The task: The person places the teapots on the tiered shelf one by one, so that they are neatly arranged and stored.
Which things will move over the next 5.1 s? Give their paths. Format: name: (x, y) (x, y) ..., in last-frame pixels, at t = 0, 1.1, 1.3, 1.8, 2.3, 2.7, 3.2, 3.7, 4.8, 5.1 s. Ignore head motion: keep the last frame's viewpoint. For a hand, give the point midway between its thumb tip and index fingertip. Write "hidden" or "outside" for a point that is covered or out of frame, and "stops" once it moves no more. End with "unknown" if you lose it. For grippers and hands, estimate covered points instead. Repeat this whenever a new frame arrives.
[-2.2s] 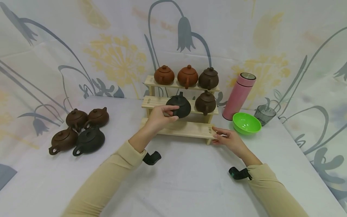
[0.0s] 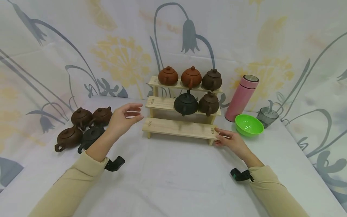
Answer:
black clay teapot: (93, 137) (93, 137) (93, 137) (95, 138) (98, 137) (111, 130) (130, 114) (146, 106) (161, 100) (161, 100)
left hand: (145, 110) (95, 131) (92, 136) (88, 145) (98, 144) (109, 137) (126, 122) (143, 112) (160, 105) (160, 105)

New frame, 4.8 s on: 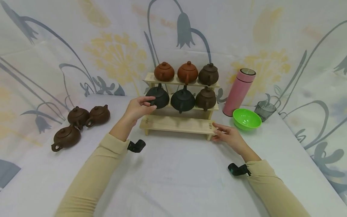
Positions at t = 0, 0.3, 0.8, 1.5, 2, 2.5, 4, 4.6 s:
brown clay teapot: (99, 115) (99, 115) (99, 115) (99, 115) (99, 115) (99, 114) (103, 116) (123, 120)
left hand: (157, 102) (157, 102) (143, 104) (105, 111) (104, 118) (97, 116) (110, 121) (127, 130)

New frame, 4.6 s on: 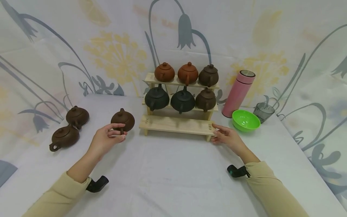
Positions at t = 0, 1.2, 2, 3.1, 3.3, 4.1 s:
brown clay teapot: (123, 121) (176, 126) (199, 124) stops
left hand: (127, 130) (178, 139) (203, 135) (195, 129) (183, 128) (123, 126)

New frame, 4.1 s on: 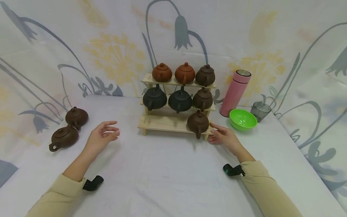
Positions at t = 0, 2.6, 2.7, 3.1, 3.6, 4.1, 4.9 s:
flat brown clay teapot: (65, 137) hidden (102, 126) (123, 125) (147, 126) (169, 125) (176, 122)

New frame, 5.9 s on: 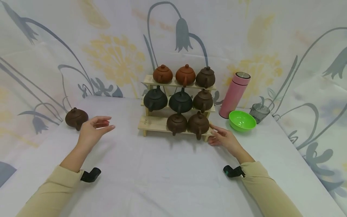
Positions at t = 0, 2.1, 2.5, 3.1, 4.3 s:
round brown clay teapot: (76, 118) (77, 117) (78, 119) (90, 118) hidden
left hand: (115, 122) (85, 124) (84, 124) (92, 123) unknown

